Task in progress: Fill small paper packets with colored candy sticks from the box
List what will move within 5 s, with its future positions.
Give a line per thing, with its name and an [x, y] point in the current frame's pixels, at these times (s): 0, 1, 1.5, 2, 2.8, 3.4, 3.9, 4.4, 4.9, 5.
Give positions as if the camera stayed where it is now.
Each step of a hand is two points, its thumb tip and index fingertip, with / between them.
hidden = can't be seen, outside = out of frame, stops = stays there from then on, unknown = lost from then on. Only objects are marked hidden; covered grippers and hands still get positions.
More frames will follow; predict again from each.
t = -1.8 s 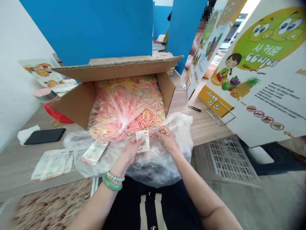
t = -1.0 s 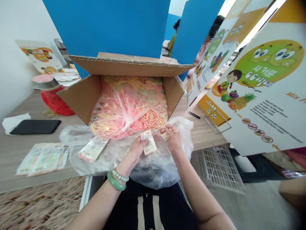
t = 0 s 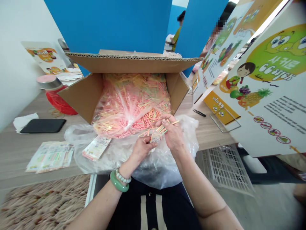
small printed candy packet: [154, 141] [153, 142] [152, 140] [149, 138] [150, 143] [119, 163] [57, 155] [60, 154] stops
bunch of colored candy sticks: [164, 128] [153, 132] [154, 132] [149, 131] hidden hidden hidden hidden hidden hidden
left hand: [159, 144]/[153, 146] [159, 139]/[156, 139] [157, 138]/[156, 137] [152, 135]/[150, 134] [147, 140]/[145, 134] [113, 156]/[114, 156] [48, 154]/[51, 145] [69, 152]/[68, 145] [69, 154]/[66, 150] [74, 155]/[70, 150]
right hand: [163, 121]/[162, 118] [150, 126]/[147, 125] [152, 121]/[146, 125] unknown

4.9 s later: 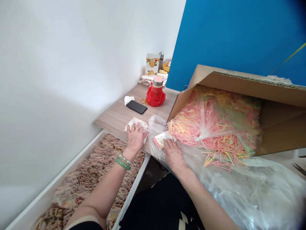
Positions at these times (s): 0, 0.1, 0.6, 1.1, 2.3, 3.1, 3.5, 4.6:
small printed candy packet: [164, 139] [164, 139] [164, 140] [167, 148] [201, 178] [224, 189] [226, 189] [222, 189]
left hand: [147, 132]/[144, 128] [148, 135]/[146, 129] [143, 130]/[141, 123] [172, 145]/[173, 144] [199, 172]/[202, 177] [222, 186]/[225, 191] [222, 184]/[225, 190] [221, 183]/[226, 190]
right hand: [166, 148]/[163, 142] [167, 148]/[163, 143] [170, 149]/[164, 142] [173, 161]/[167, 150] [219, 167]/[217, 167] [230, 168]/[224, 161] [222, 161]/[216, 152] [261, 153]/[261, 157]

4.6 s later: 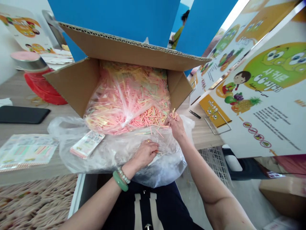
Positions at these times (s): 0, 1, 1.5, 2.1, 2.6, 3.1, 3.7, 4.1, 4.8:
small printed candy packet: [154, 157] [159, 141] [152, 146] [152, 154] [153, 148] [152, 143] [151, 147] stops
bunch of colored candy sticks: [172, 117] [166, 126] [164, 129] [166, 131] [161, 133] [164, 133] [159, 133] [156, 135] [156, 134]
left hand: [155, 152]/[158, 155] [157, 137]/[157, 136] [154, 145]/[153, 144] [154, 151]/[154, 151] [156, 146]/[154, 144] [155, 140]/[153, 140] [155, 142]/[154, 140] [154, 144]/[148, 146] [151, 144]/[141, 148]

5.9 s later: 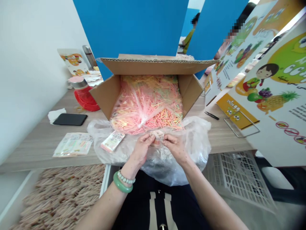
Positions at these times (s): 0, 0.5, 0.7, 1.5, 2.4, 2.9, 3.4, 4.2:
small printed candy packet: [157, 141] [140, 153] [131, 157] [82, 144] [85, 143] stops
small printed candy packet: [113, 141] [113, 141] [113, 141] [113, 141] [115, 141] [114, 148] [164, 153] [167, 154]
left hand: [158, 136]/[158, 137] [143, 148]/[143, 148] [130, 152]/[133, 151] [85, 136]/[85, 131] [100, 143]/[102, 152] [118, 147]/[120, 147] [163, 150]/[163, 155] [169, 148]/[169, 151]
right hand: [162, 140]/[163, 143] [143, 152]/[147, 156] [134, 154]/[139, 157] [112, 150]/[109, 145] [119, 150]/[115, 150] [123, 157]/[117, 155] [177, 133]/[172, 134] [178, 126]/[175, 124]

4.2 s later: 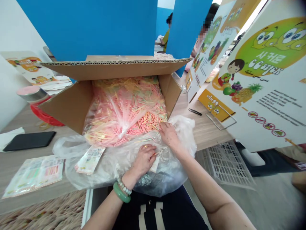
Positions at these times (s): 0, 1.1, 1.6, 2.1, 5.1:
right hand: [163, 129]/[160, 127] [150, 119]/[153, 119] [148, 113]/[150, 114] [158, 119]/[157, 116] [149, 148]/[146, 148]

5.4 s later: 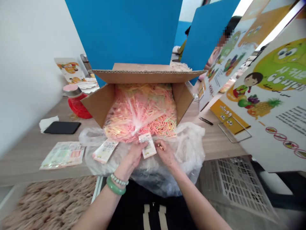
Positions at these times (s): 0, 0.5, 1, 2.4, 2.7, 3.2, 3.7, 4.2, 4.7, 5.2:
small printed candy packet: [148, 145] [147, 149] [148, 148] hidden [158, 155] [159, 156] [157, 153] [156, 152] stops
bunch of colored candy sticks: [160, 146] [158, 147] [159, 147] [168, 142] [166, 142] [167, 142] [165, 139] [161, 141] [160, 142] [163, 137]
right hand: [156, 150]/[154, 149] [156, 150]/[153, 149] [155, 149]/[152, 150] [168, 136]/[168, 134] [167, 133]/[166, 132] [167, 134]/[167, 132] [166, 131]/[165, 131] [160, 133]/[159, 133] [158, 134]/[157, 134] [163, 128]/[163, 130]

